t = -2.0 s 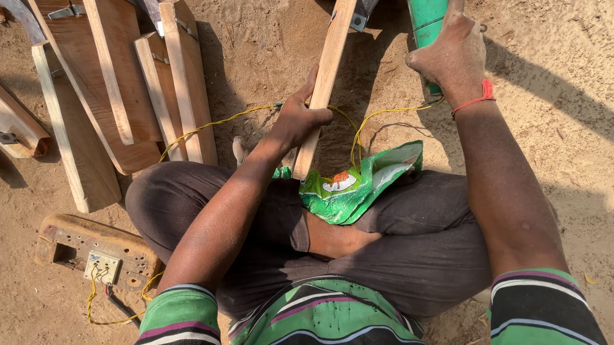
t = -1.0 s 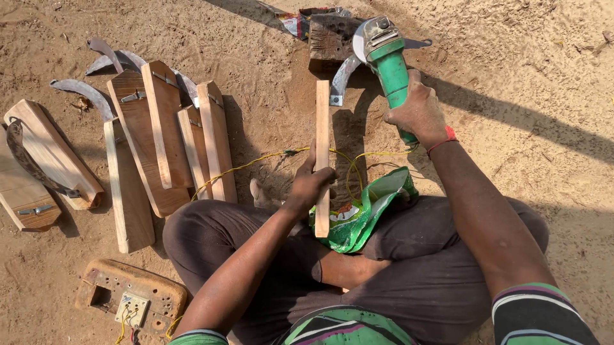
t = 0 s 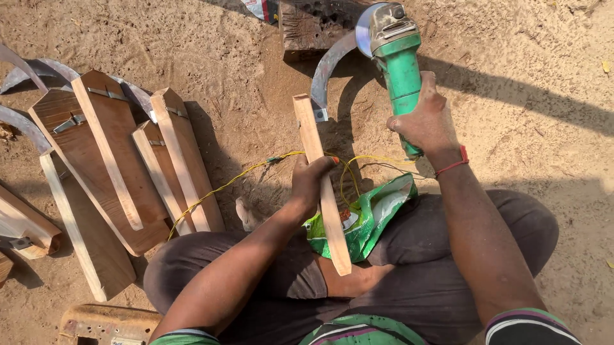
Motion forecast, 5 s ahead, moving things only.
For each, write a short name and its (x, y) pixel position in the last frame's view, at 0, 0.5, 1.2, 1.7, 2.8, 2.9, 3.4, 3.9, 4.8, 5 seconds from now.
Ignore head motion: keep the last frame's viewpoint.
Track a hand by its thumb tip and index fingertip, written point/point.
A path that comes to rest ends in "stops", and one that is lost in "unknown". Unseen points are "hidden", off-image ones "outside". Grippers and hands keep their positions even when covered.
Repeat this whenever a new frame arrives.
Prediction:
green angle grinder: (400, 67) (371, 69) (417, 56) (404, 64) (380, 64) (369, 72) (365, 67) (356, 89) (413, 50) (375, 74)
curved blade cutter on wooden base: (319, 165) (327, 182) (337, 177) (336, 176) (311, 151) (311, 156) (304, 157) (298, 159) (332, 167) (324, 165)
left hand: (334, 159)/(324, 160) (344, 171)/(332, 169) (355, 170)/(339, 169) (353, 165)/(343, 165) (319, 140)/(323, 143) (320, 137)/(323, 142) (312, 140)/(315, 142) (307, 138)/(312, 146) (345, 158)/(335, 159) (337, 158)/(325, 156)
right hand: (394, 120)/(417, 79) (382, 124)/(398, 70) (401, 110)/(425, 58) (399, 112)/(422, 65) (381, 115)/(388, 64) (380, 120)/(383, 68) (379, 128)/(388, 66) (378, 132)/(383, 72) (398, 97)/(424, 45) (385, 123)/(401, 71)

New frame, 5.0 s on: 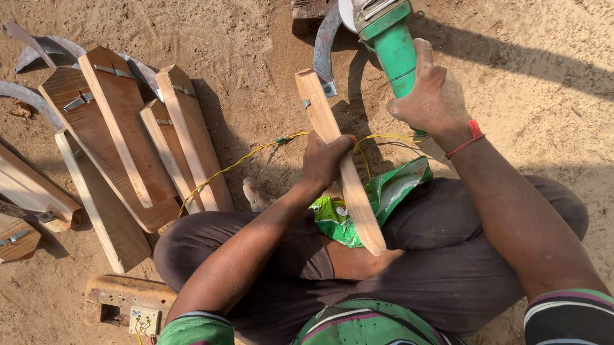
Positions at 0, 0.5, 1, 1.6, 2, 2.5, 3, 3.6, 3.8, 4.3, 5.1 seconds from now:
green angle grinder: (393, 46) (405, 37) (436, 21) (426, 8) (456, 2) (460, 2) (413, 22) (396, 33) (387, 36) (408, 4) outside
curved blade cutter on wooden base: (335, 146) (328, 146) (334, 134) (338, 126) (340, 122) (337, 122) (335, 120) stops
left hand: (348, 138)/(336, 136) (342, 142)/(329, 138) (349, 133)/(331, 128) (354, 122)/(330, 118) (355, 120)/(332, 118) (351, 117)/(331, 113) (348, 116)/(326, 112) (346, 112)/(326, 113) stops
right hand: (402, 101)/(422, 42) (405, 87)/(426, 32) (417, 69)/(451, 16) (418, 55)/(449, 2) (432, 48)/outside (431, 46)/outside (407, 66)/(427, 2) (408, 80)/(418, 15) (406, 85)/(418, 21) (408, 57)/outside (426, 42)/outside

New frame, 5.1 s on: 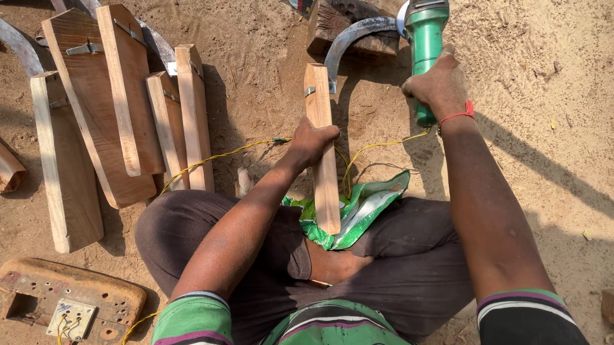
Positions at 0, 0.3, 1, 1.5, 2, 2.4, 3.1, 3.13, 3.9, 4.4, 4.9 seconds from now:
green angle grinder: (426, 43) (410, 47) (422, 57) (419, 54) (401, 56) (381, 75) (365, 98) (363, 98) (382, 77) (400, 73) (368, 70)
curved blade cutter on wooden base: (321, 134) (322, 136) (335, 138) (341, 137) (336, 137) (319, 137) (306, 164) (305, 165) (311, 175) (306, 166) (312, 166)
left hand: (335, 131)/(313, 127) (335, 132)/(313, 128) (352, 118)/(339, 133) (351, 111)/(348, 128) (342, 111)/(344, 128) (329, 112)/(327, 119) (313, 135)/(314, 148) (313, 136)/(313, 149) (317, 144)/(318, 159) (319, 156)/(310, 156) (332, 163)/(310, 155)
right hand: (407, 91)/(439, 54) (403, 94)/(431, 51) (404, 96)/(431, 67) (400, 94)/(426, 63) (386, 103)/(408, 71) (384, 122)/(395, 82) (375, 142)/(386, 101) (374, 141)/(386, 100) (376, 127)/(396, 96) (386, 115)/(411, 88) (373, 122)/(392, 89)

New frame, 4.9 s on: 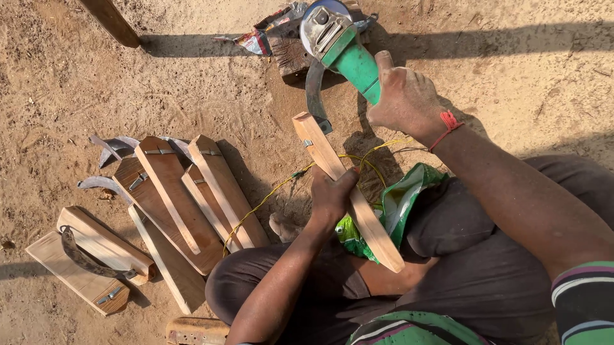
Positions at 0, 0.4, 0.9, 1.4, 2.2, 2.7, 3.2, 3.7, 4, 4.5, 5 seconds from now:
green angle grinder: (353, 60) (383, 45) (425, 60) (414, 65) (421, 61) (439, 58) (412, 76) (402, 58) (393, 45) (387, 50) (415, 22)
curved blade cutter on wooden base: (341, 178) (345, 174) (347, 167) (347, 166) (343, 162) (345, 163) (344, 167) (353, 173) (359, 171) (365, 168) (365, 165)
left hand: (356, 170)/(337, 168) (360, 169)/(342, 165) (366, 165)/(342, 161) (365, 165)/(342, 161) (361, 162)/(339, 159) (365, 164)/(339, 158) (358, 162)/(342, 159) (356, 154)/(356, 155) (359, 150)/(363, 152) (362, 147)/(366, 150) (360, 144)/(367, 147)
right hand: (385, 107)/(391, 62) (399, 97)/(413, 49) (423, 90)/(436, 37) (417, 96)/(424, 41) (415, 90)/(427, 42) (429, 80)/(449, 39) (414, 91)/(421, 63) (404, 88)/(408, 47) (403, 93)/(411, 49) (405, 97)/(411, 51) (416, 83)/(432, 36)

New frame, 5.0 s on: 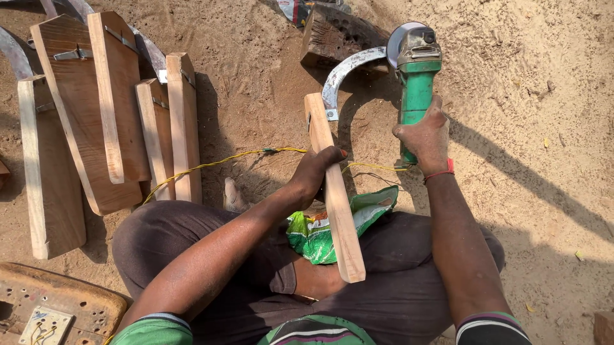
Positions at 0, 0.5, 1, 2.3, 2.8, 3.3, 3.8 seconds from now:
green angle grinder: (417, 84) (368, 99) (365, 105) (391, 87) (394, 95) (428, 94) (365, 89)
curved blade cutter on wooden base: (332, 174) (303, 164) (300, 162) (320, 176) (318, 181) (296, 155) (199, 26)
left hand: (342, 154)/(337, 160) (314, 146)/(313, 153) (312, 141)/(313, 148) (325, 147)/(328, 155) (326, 153)/(326, 165) (296, 105)/(304, 126) outside
right hand: (395, 129)/(421, 102) (372, 150)/(381, 105) (369, 155)/(383, 110) (373, 135)/(395, 107) (380, 139)/(404, 111) (400, 128)/(424, 107) (357, 136)/(363, 108)

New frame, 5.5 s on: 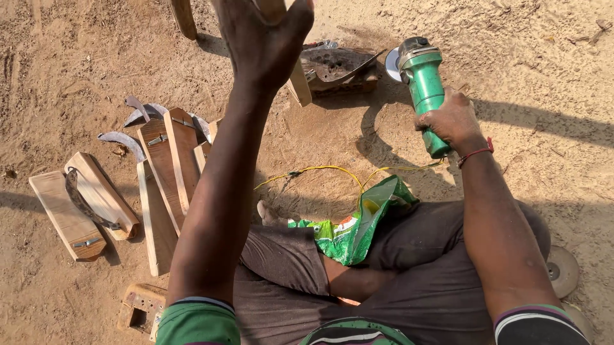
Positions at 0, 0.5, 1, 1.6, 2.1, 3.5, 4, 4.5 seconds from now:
green angle grinder: (424, 86) (391, 94) (401, 82) (398, 77) (406, 83) (401, 83) (392, 84) (407, 69)
curved blade cutter on wooden base: hidden (290, 133) (306, 119) stops
right hand: (416, 126)/(436, 101) (393, 135)/(406, 107) (398, 125)/(410, 81) (399, 120)/(415, 77) (412, 125)/(426, 87) (401, 127)/(420, 95) (397, 124)/(414, 91) (408, 110)/(426, 73)

